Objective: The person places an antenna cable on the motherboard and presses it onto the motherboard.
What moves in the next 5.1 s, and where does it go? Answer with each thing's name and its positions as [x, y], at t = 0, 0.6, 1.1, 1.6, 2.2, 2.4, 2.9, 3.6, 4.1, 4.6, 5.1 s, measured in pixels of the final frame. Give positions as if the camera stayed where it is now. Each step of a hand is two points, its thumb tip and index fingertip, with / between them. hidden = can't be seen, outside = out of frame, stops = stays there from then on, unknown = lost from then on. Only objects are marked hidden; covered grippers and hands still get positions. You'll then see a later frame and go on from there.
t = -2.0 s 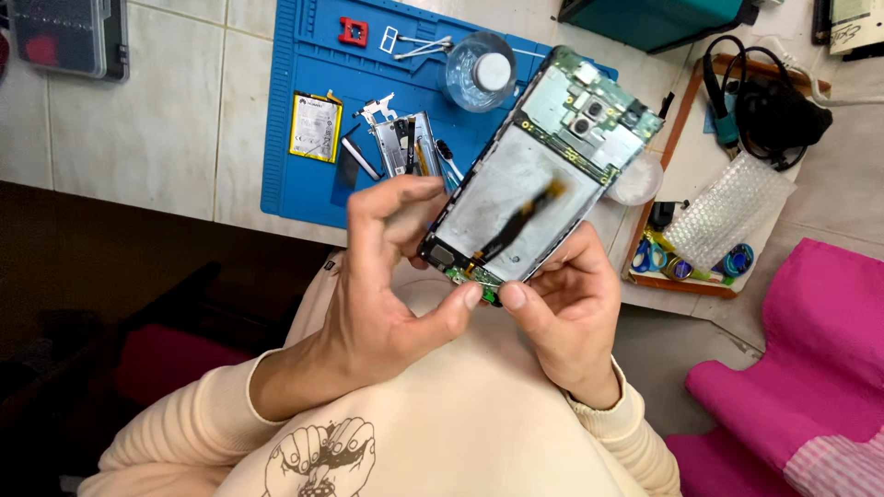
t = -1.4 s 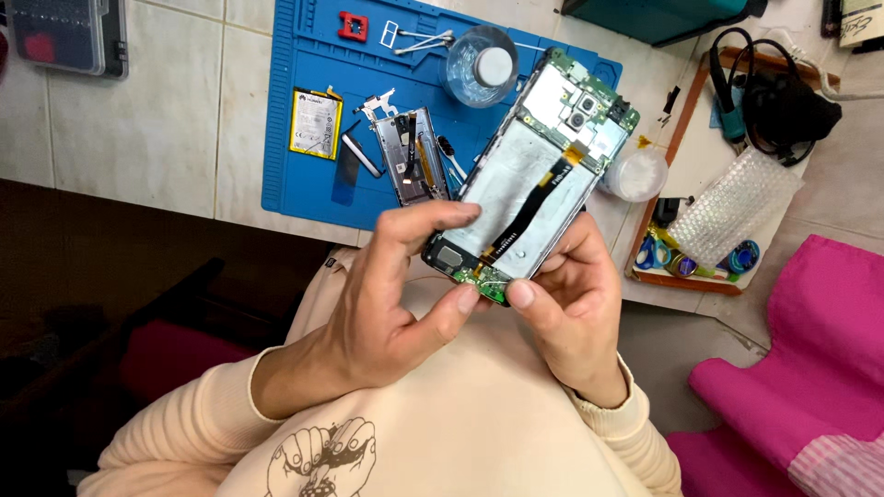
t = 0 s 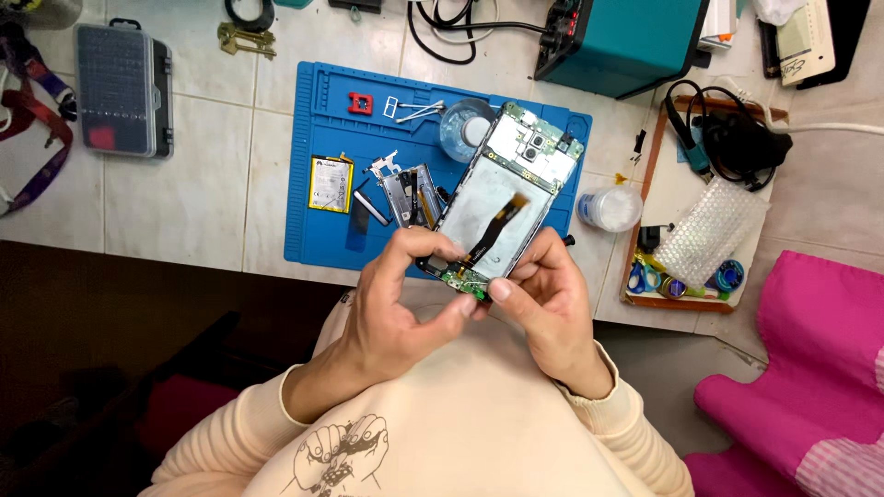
opened smartphone with exposed motherboard: [503, 202] [509, 203] [511, 215] [505, 213] [491, 214] [494, 213] [504, 212] [504, 215] [505, 217] [508, 219] [509, 223]
thin white antenna cable: [524, 251] [527, 256] [524, 265] [525, 266] [516, 265] [518, 265] [526, 266] [527, 271] [527, 275] [530, 279] [529, 282]
left hand: [468, 300]/[451, 256] [448, 281]/[446, 279] [454, 287]/[448, 288] [464, 289]/[457, 289] [453, 295]/[429, 210] [454, 303]/[429, 212] [465, 306]/[437, 210] [460, 306]/[468, 228] [456, 304]/[462, 235] [456, 318]/[459, 238] [454, 320]/[458, 248]
right hand: [496, 286]/[511, 270] [490, 300]/[522, 284] [488, 311]/[523, 294] [496, 306]/[528, 293] [489, 305]/[517, 284] [490, 303]/[519, 284] [491, 307]/[524, 290] [495, 311]/[519, 289] [491, 313]/[520, 296] stops

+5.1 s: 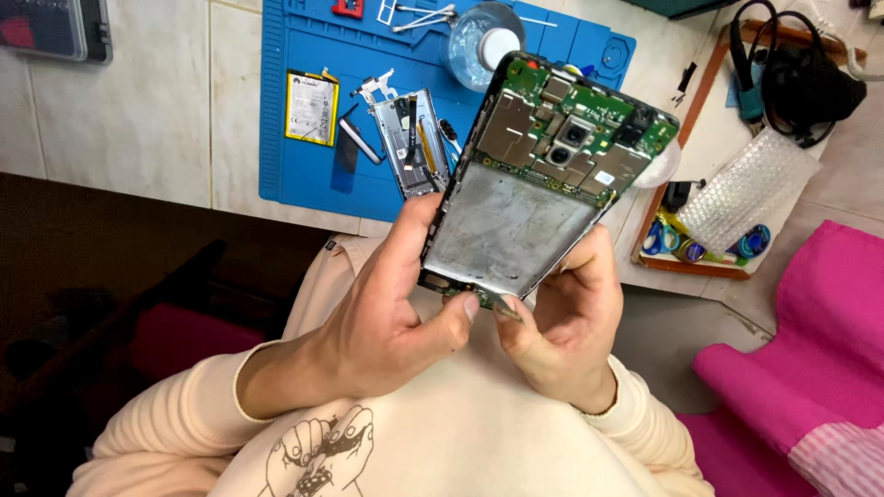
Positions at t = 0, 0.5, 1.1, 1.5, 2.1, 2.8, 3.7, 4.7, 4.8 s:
opened smartphone with exposed motherboard: [541, 179] [545, 188] [540, 174] [539, 170] [534, 160] [510, 162] stops
thin white antenna cable: [559, 257] [562, 263] [561, 243] [560, 240] [550, 227] [542, 220] [537, 217] [544, 226] [544, 226]
left hand: [464, 297]/[473, 207] [470, 289]/[481, 227] [467, 291]/[487, 215] [463, 292]/[482, 215] [467, 282]/[477, 205] [476, 273]/[486, 199] [469, 275]/[473, 178] stops
right hand: [508, 298]/[547, 277] [506, 298]/[540, 276] [496, 284]/[522, 220] [498, 286]/[524, 222] [498, 273]/[534, 218] [503, 255]/[530, 215] [497, 260]/[530, 215] [505, 268]/[518, 209] [504, 267]/[518, 207]

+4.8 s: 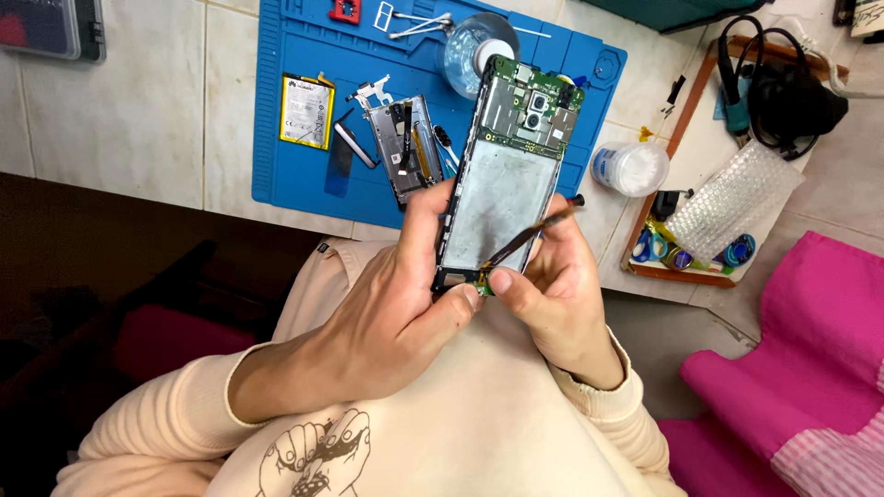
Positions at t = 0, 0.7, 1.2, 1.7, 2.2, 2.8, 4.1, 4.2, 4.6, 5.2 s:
left hand: [463, 289]/[469, 185] [463, 288]/[470, 188] [467, 286]/[468, 186] [466, 290]/[470, 191] [462, 293]/[475, 192] [469, 287]/[481, 189] [454, 268]/[476, 174] [453, 271]/[476, 175] [452, 263]/[475, 193] [456, 261]/[468, 195]
right hand: [496, 274]/[511, 215] [494, 276]/[512, 217] [500, 276]/[522, 229] [498, 279]/[516, 226] [504, 283]/[494, 224] [539, 284]/[494, 229] [502, 267]/[509, 266] [503, 274]/[512, 269] [506, 253]/[512, 255] [497, 260]/[508, 262]

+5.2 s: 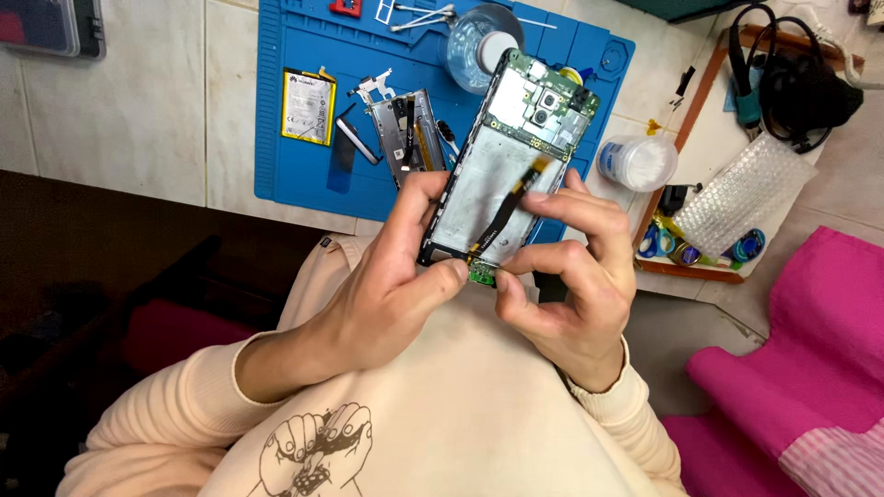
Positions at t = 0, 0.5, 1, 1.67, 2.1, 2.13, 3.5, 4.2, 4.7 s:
opened smartphone with exposed motherboard: [510, 168] [518, 172] [522, 180] [520, 188] [523, 190] [523, 190] [524, 186] stops
thin white antenna cable: [535, 228] [536, 234] [538, 240] [535, 246] [537, 249] [537, 249] [542, 252] [538, 259] [539, 260]
left hand: [460, 261]/[471, 194] [463, 275]/[469, 192] [460, 280]/[471, 196] [460, 284]/[472, 203] [462, 287]/[470, 205] [460, 286]/[469, 205] [466, 291]/[474, 200] [455, 285]/[466, 207] [461, 288]/[473, 204]
right hand: [501, 259]/[512, 262] [497, 268]/[509, 269] [494, 274]/[509, 271] [492, 272]/[506, 276] [490, 279]/[505, 278] [489, 278]/[504, 279] [501, 286]/[514, 288] [500, 287]/[509, 294] [487, 286]/[503, 279]

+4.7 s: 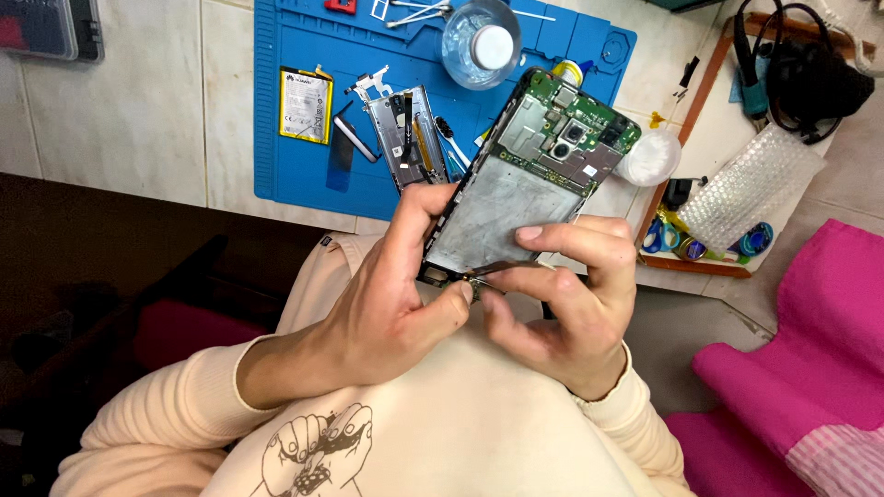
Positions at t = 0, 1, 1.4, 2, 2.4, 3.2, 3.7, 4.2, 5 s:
opened smartphone with exposed motherboard: [525, 184] [529, 187] [543, 187] [555, 193] [557, 201] [536, 186] [543, 187] [549, 191] [485, 182]
thin white antenna cable: [536, 258] [556, 249] [565, 253] [573, 267] [574, 264] [578, 251] [577, 257] [572, 259] [512, 234]
left hand: [457, 287]/[468, 202] [465, 278]/[476, 203] [466, 283]/[478, 210] [479, 312]/[490, 206] [477, 314]/[491, 209] [484, 304]/[495, 195] [484, 295]/[482, 201] [488, 299]/[482, 211] [462, 270]/[451, 205]
right hand: [484, 285]/[500, 278] [526, 290]/[629, 223] [499, 285]/[527, 224] [511, 300]/[546, 218] [505, 298]/[539, 218] [552, 304]/[576, 236] [534, 304]/[567, 256] [527, 299]/[570, 269] [504, 244]/[511, 235]

